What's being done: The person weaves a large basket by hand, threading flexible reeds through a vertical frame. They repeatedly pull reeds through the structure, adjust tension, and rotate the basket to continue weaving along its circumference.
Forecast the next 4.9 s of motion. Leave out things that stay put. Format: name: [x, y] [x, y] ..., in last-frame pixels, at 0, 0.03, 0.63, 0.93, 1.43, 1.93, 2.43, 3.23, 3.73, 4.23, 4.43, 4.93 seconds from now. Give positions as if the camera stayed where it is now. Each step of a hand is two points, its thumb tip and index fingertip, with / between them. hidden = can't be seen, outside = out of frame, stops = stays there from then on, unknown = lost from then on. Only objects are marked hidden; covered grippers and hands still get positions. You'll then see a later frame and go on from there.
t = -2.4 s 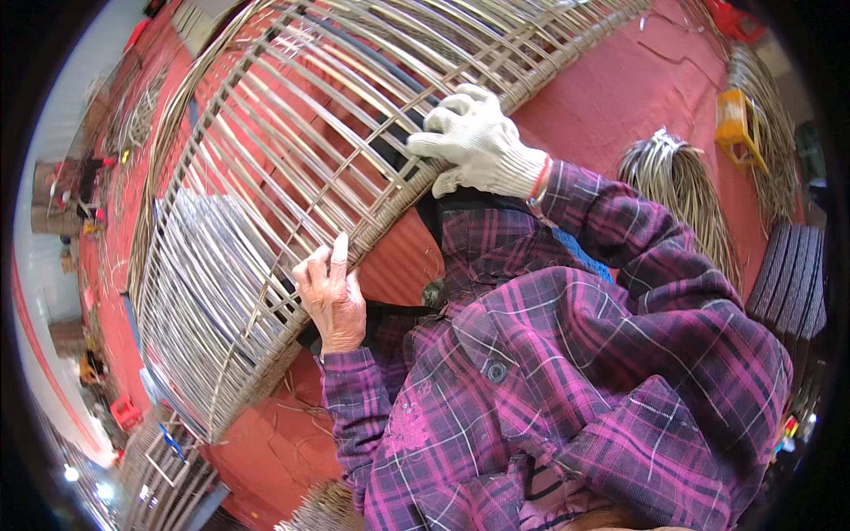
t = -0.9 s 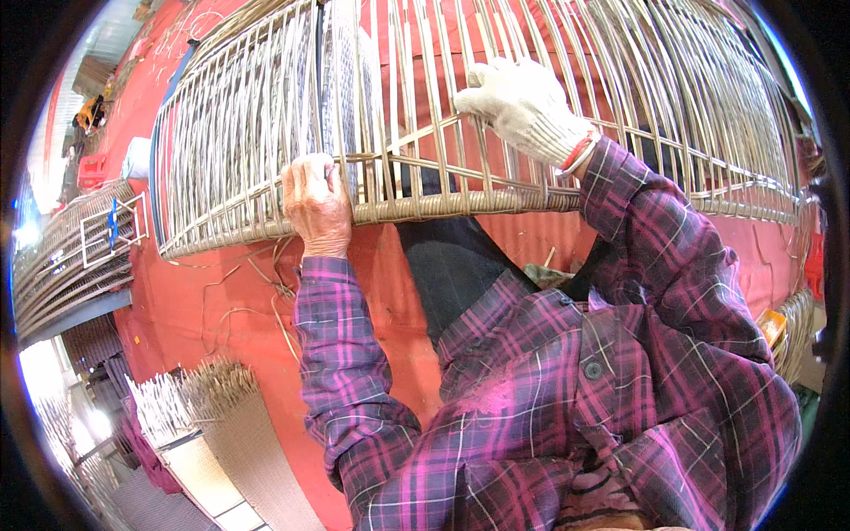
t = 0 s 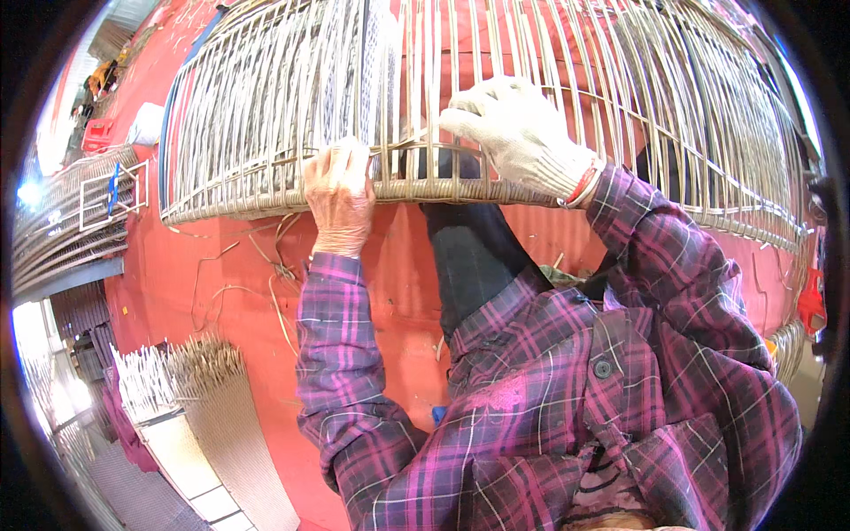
long flexible brown reed: [445, 126] [447, 125] [482, 91] [521, 94] [521, 94] [521, 94] [521, 94] [558, 116] [585, 132] [587, 133] [591, 132] [610, 125]
long flexible brown reed: [445, 147] [447, 147] [414, 181] [755, 232] stops
left hand: [358, 164]/[365, 152] [358, 164]/[366, 152] [355, 80]/[356, 78] [378, 129]/[392, 107] [388, 202]/[391, 168] [514, 208]/[538, 154] [503, 167]/[528, 144] [655, 157]/[673, 151] [718, 190]/[728, 184] [714, 191]/[718, 181] [712, 189]/[717, 181] [717, 179]/[726, 174]
right hand: [469, 135]/[455, 124] [468, 137]/[456, 127] [450, 219]/[439, 177] [505, 207]/[479, 168] [472, 203]/[480, 195] [666, 225]/[696, 184] [662, 212]/[687, 190] [791, 250]/[776, 246] [796, 254]/[794, 252] [795, 229]/[790, 230] [798, 232]/[792, 228] [809, 238]/[810, 228]

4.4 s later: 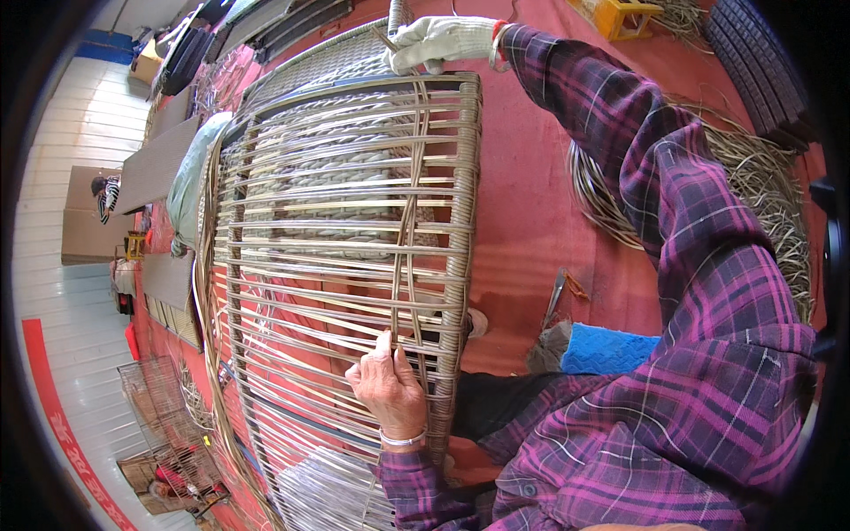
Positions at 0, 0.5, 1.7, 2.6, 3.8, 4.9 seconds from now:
long flexible brown reed: [394, 305] [382, 304] [386, 278] [375, 197] [345, 279] [348, 386]
left hand: [396, 349]/[385, 331] [382, 354]/[372, 340] [405, 186]/[402, 186] [386, 186]/[380, 176] [387, 381]/[373, 358] [345, 450]/[343, 447]
right hand: [390, 65]/[394, 70] [385, 37]/[371, 36] [376, 45]/[393, 39] [378, 73]/[398, 71] [413, 70]/[396, 68] [366, 294]/[355, 287]

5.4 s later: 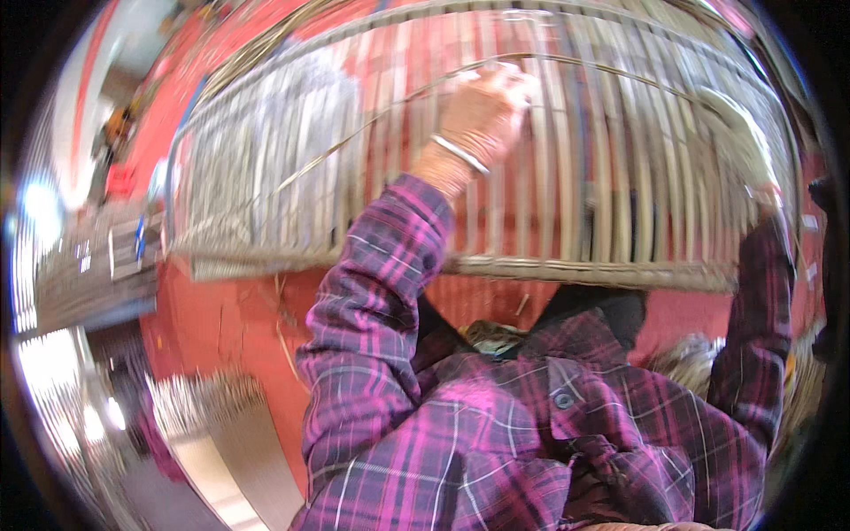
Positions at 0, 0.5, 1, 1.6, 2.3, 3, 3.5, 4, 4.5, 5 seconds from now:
large woven reed basket frame: [491, 146] [377, 137] [360, 141] [427, 177] [253, 210] stops
long flexible brown reed: [511, 57] [383, 130] [383, 130] [383, 130] [404, 199] [379, 199] [368, 193] [316, 197] [279, 225] [262, 228]
long flexible brown reed: [749, 234] [749, 234] [749, 234] [749, 234] [417, 217] [374, 212] [357, 226] [302, 225] [265, 251] [251, 254]
left hand: [523, 101]/[529, 88] [353, 261]/[325, 220] [447, 223]/[445, 210] [356, 274]/[355, 260] [320, 266]/[317, 256] [308, 229]/[309, 223] [308, 227]/[310, 223] [316, 209]/[317, 201] [231, 322]/[224, 315] [222, 300]/[216, 288]
right hand: [689, 127]/[682, 105] [453, 255]/[416, 238] [589, 213]/[555, 198] [696, 204]/[682, 173] [432, 220]/[429, 210] [410, 214]/[406, 207] [400, 209]/[423, 207] [344, 233]/[330, 216] [314, 239]/[315, 229] [264, 254]/[257, 250]

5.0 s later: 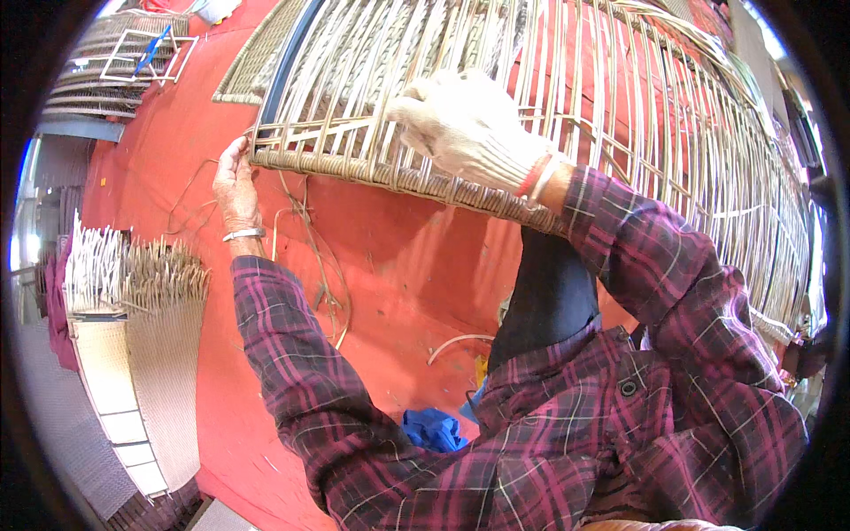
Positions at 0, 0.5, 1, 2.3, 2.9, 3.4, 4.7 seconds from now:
long flexible brown reed: [518, 113] [518, 113] [518, 113] [471, 105] [492, 110] outside outside
long flexible brown reed: [385, 119] [353, 128] [347, 125] [409, 131] [435, 133] [438, 159] [600, 142]
left hand: [243, 156]/[241, 138] [235, 159]/[236, 150] [226, 122]/[229, 121] [240, 97]/[244, 97] [228, 86]/[215, 97] [236, 42]/[214, 57] [493, 129]/[521, 109]
right hand: [413, 131]/[406, 120] [374, 130]/[380, 129] [362, 118]/[369, 118] [397, 30]/[390, 20] [521, 117]/[522, 115] [502, 47]/[503, 45] [680, 230]/[681, 227]

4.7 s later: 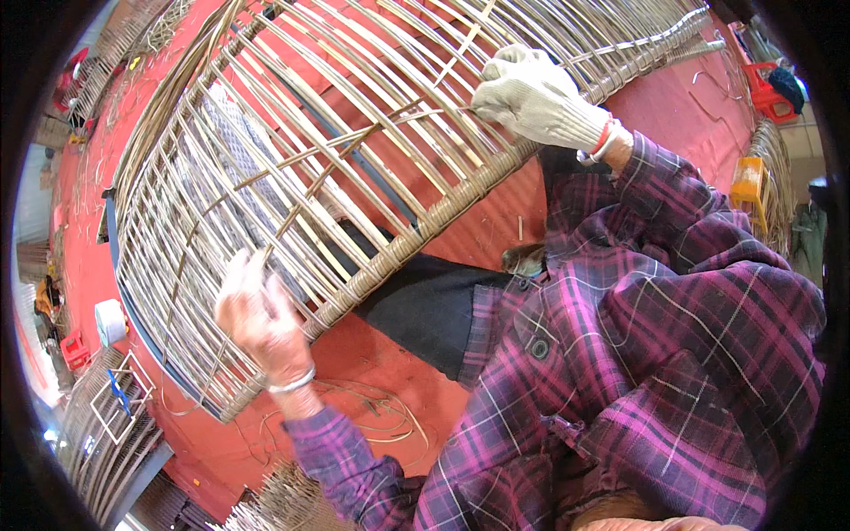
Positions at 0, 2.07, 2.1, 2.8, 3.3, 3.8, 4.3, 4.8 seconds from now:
long flexible brown reed: [332, 162] [185, 373] [182, 379] [181, 396] [159, 379] [196, 279] [203, 245] [238, 290]
left hand: [270, 283]/[259, 259] [193, 426]/[195, 409] [188, 424]/[190, 406] [169, 419]/[173, 412] [144, 397]/[152, 387] [154, 398]/[164, 396] [152, 402]/[162, 398] [148, 403]/[160, 411]
right hand: [480, 106]/[478, 102] [173, 397]/[164, 394] [177, 405]/[168, 401] [178, 426]/[173, 417] [147, 406]/[144, 411] [100, 370]/[99, 366] [199, 282]/[166, 288] [201, 313]/[195, 309]

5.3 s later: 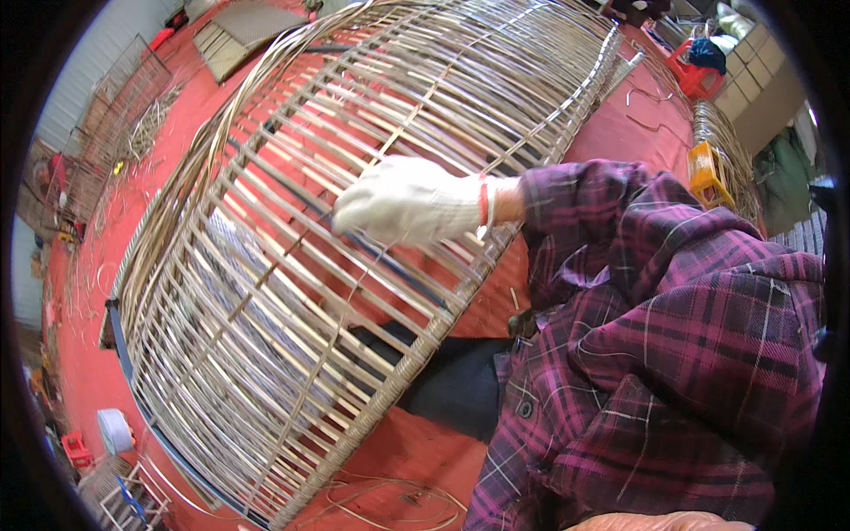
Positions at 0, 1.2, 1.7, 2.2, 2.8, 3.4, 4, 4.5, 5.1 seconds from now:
long flexible brown reed: [319, 223] [387, 126] [380, 125] [401, 98] [395, 102] [418, 82] [427, 79] [381, 97] [347, 115]
long flexible brown reed: [348, 305] [452, 229] stops
left hand: [208, 499]/[213, 505] [285, 214]/[291, 181] [276, 203]/[288, 185] [342, 165]/[334, 147] [325, 165]/[321, 172] [311, 159]/[313, 157] [333, 146]/[323, 166] [324, 141]/[323, 138] [403, 257]/[362, 223]
right hand: [372, 235]/[352, 227] [463, 55]/[451, 40] [459, 32]/[452, 33] [458, 60]/[457, 60] [456, 65]/[453, 66] [494, 35]/[483, 25] [481, 9]/[473, 7] [469, 10]/[458, 4] [534, 166]/[505, 130]

